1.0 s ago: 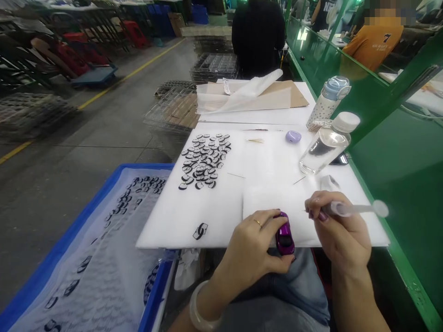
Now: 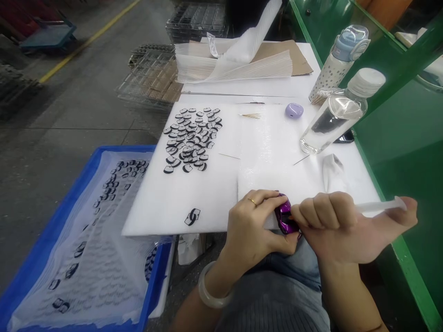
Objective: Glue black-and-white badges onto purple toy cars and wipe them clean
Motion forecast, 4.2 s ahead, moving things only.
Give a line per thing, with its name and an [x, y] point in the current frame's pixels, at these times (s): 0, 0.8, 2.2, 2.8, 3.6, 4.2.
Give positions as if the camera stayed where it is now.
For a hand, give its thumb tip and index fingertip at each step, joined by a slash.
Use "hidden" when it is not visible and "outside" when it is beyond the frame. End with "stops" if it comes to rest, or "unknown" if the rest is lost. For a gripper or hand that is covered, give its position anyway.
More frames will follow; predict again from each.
glue syringe: [360, 208] [376, 221] hidden [306, 184] [306, 169] [306, 169]
toothpick with dark tip: [301, 160] [301, 160] [301, 160] [307, 167] [311, 213] [302, 219]
left hand: [291, 227]/[289, 200] [296, 227]/[288, 198] [301, 230]/[288, 201] stops
right hand: [420, 199]/[349, 227] [376, 244]/[353, 237] unknown

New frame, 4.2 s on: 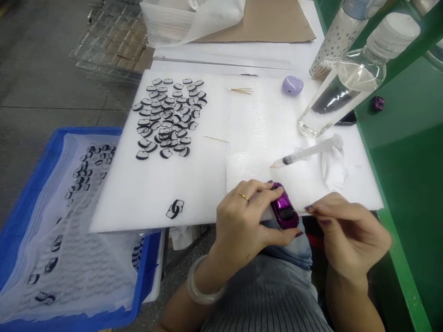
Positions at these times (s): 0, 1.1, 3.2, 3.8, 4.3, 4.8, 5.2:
purple toy car: [284, 207] [287, 208] [292, 192] stops
white wiping cloth: [334, 168] [334, 168] hidden outside [280, 204] [287, 214] [284, 215]
black-and-white badge: [178, 207] [178, 207] [174, 206] [285, 222] [269, 218] [284, 220] [284, 220]
left hand: [299, 224]/[282, 192] [286, 220]/[282, 194] [170, 207]/[173, 204] [264, 223]/[268, 205] [273, 219]/[275, 199] [281, 220]/[278, 201] [283, 221]/[281, 202]
right hand: [321, 213]/[326, 206] [301, 149]/[290, 143] unknown

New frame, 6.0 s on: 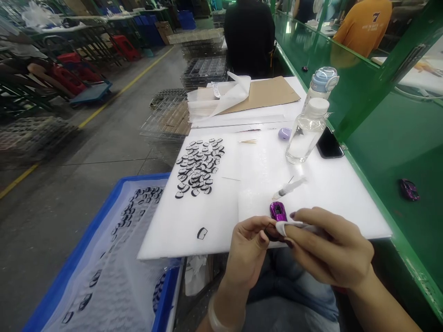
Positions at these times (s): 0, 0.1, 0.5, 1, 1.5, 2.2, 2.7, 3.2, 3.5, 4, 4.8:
purple toy car: [278, 214] [278, 214] [278, 214] [278, 214] [278, 214] [278, 214] [278, 214] [280, 218] [280, 220] [278, 218] [293, 214]
white wiping cloth: [285, 227] [275, 228] [282, 233] [295, 227] [296, 269] [281, 230] [313, 225] [296, 222] [296, 221] [297, 223] [337, 187]
black-and-white badge: [273, 233] [272, 234] [267, 235] [269, 233] [272, 238] [270, 235] [273, 231] [282, 228] [281, 226] [280, 225] hidden
left hand: [271, 235]/[273, 223] [270, 233]/[271, 223] [269, 235]/[271, 224] [267, 233]/[270, 222] [275, 240]/[282, 229] [271, 236]/[272, 225] [269, 236]/[274, 223] [281, 232]/[284, 222] [279, 228]/[281, 215] [278, 228]/[280, 213] [285, 233]/[275, 203]
right hand: [292, 239]/[281, 237] [288, 240]/[276, 236] [289, 244]/[278, 247] [301, 227]/[296, 237] [276, 240]/[293, 245] [290, 239]/[282, 238] [321, 228]/[314, 226] [295, 225]/[293, 223] [293, 226]/[291, 224] [294, 225]/[291, 225] [287, 224]/[290, 202]

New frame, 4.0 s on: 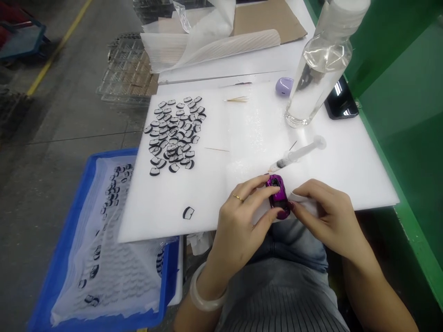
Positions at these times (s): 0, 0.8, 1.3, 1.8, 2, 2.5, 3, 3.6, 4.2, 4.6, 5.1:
purple toy car: [278, 196] [302, 193] outside outside outside outside outside outside hidden hidden hidden
purple toy car: hidden hidden outside hidden hidden hidden hidden [282, 219] [264, 222] [262, 215] [255, 222]
glue syringe: [300, 153] [300, 153] [300, 153] [300, 153] [300, 153] [300, 153] [300, 153] [300, 153] [299, 160] [317, 166] [343, 130]
toothpick with dark tip: [292, 147] [292, 147] [292, 147] [292, 147] [292, 147] [292, 147] [292, 147] [292, 147] [292, 147] [292, 147] [287, 136]
white wiping cloth: [299, 198] [350, 153] stops
left hand: [277, 205]/[280, 189] [285, 210]/[273, 176] [285, 212]/[286, 188] [286, 213]/[283, 182] [271, 208]/[283, 195] [270, 221]/[283, 196] [276, 218]/[285, 193] [278, 221]/[281, 193] [282, 218]/[281, 190] stops
right hand: [296, 201]/[293, 202] [288, 200]/[292, 175] outside [314, 205]/[303, 191] [341, 140]/[333, 132] [357, 112]/[360, 97] [350, 119]/[350, 102] [361, 115]/[369, 89] [287, 164]/[280, 153] [324, 174]/[312, 174] [282, 129]/[281, 134]

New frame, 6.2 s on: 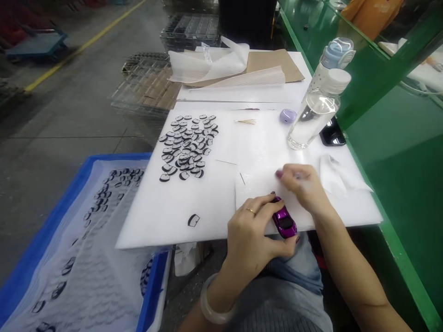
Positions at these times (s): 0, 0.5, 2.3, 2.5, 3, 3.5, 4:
glue syringe: [296, 176] [345, 196] [359, 247] [339, 216] [308, 167] stops
toothpick with dark tip: [242, 178] [242, 178] [242, 178] [242, 178] [235, 185] [286, 224] [246, 187]
left hand: [286, 230]/[284, 205] [287, 230]/[283, 204] [292, 230]/[284, 206] [289, 231]/[284, 206] [287, 229]/[279, 215] [290, 231]/[283, 205] [285, 229]/[280, 209]
right hand: [289, 175]/[308, 198] [395, 188]/[339, 216] [316, 228]/[341, 257] unknown

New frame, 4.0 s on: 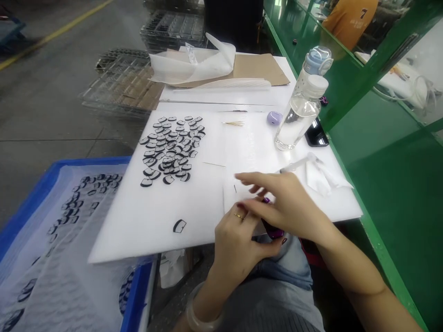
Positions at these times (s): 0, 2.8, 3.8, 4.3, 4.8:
purple toy car: [273, 226] [267, 211] stops
white wiping cloth: [320, 174] hidden [288, 247] [309, 245] [298, 215]
black-and-white badge: [179, 226] [255, 217] [256, 220] [256, 222] [270, 219]
left hand: [275, 227]/[269, 208] [251, 220]/[258, 207] [269, 227]/[271, 211] [250, 224]/[259, 210] [269, 222]/[273, 213]

